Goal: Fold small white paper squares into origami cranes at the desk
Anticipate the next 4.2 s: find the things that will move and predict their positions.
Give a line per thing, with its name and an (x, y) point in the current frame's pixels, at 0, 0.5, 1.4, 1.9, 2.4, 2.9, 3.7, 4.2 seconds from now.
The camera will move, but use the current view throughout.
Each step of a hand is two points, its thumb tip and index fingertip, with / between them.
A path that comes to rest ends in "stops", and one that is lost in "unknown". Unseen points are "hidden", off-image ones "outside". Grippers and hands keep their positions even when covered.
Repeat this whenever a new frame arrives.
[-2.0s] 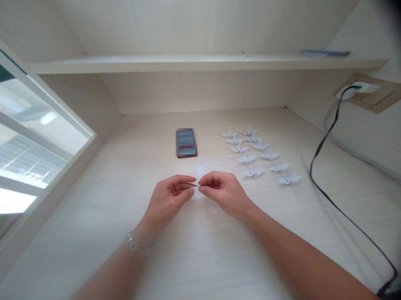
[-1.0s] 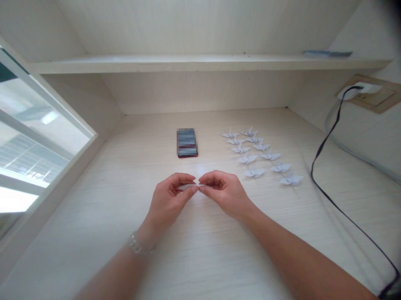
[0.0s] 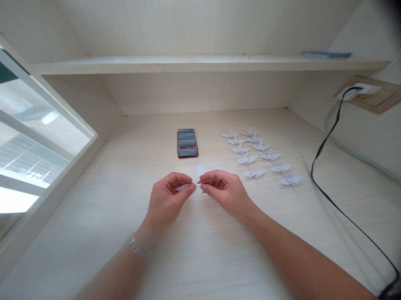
right hand: (202, 188)/(200, 180) (203, 186)/(201, 181) (202, 187)/(204, 183) (202, 187)/(204, 182) (204, 183)/(207, 181) (203, 188)/(203, 180) (204, 190)/(200, 183) (209, 192)/(204, 186)

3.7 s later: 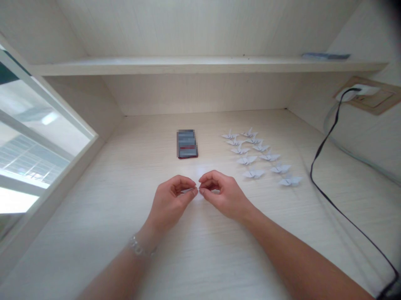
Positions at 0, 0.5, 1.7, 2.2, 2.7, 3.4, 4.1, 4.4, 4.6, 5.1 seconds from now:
small folded white paper: (199, 189) (199, 193) (200, 204) (199, 199) (198, 199) (200, 198) (196, 187) (197, 181) (199, 186) (200, 186)
left hand: (198, 190)/(195, 187) (196, 191)/(193, 185) (197, 200)/(200, 206) (191, 195)/(194, 197) (189, 196)/(191, 200) (196, 195)/(197, 200) (190, 183)/(191, 185) (199, 187)/(197, 190) (200, 188)/(200, 189) (199, 187)/(199, 184)
right hand: (204, 190)/(200, 184) (209, 193)/(203, 186) (206, 199)/(202, 204) (210, 194)/(205, 198) (209, 194)/(206, 198) (209, 194)/(205, 197) (206, 188)/(205, 192) (203, 184)/(201, 188) (202, 186)/(201, 185) (201, 192)/(200, 180)

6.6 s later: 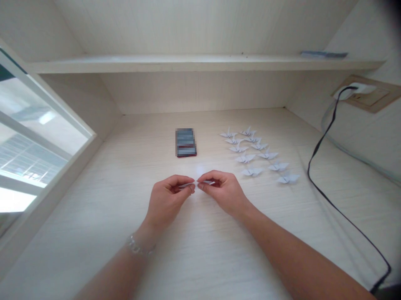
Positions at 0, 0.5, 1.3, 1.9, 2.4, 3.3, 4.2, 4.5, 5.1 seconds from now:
small folded white paper: (195, 183) (196, 185) (197, 187) (197, 189) stops

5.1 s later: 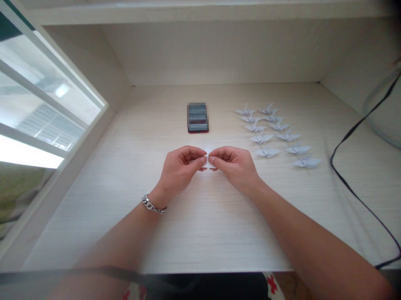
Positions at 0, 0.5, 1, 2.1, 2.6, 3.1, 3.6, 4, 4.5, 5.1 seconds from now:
left hand: (209, 160)/(207, 157) (208, 161)/(204, 155) (209, 164)/(205, 156) (199, 161)/(204, 151) (207, 163)/(204, 153) (206, 158)/(204, 152) (204, 159)/(204, 152) (203, 157)/(204, 151) (205, 161)/(204, 153) (207, 160)/(204, 154)

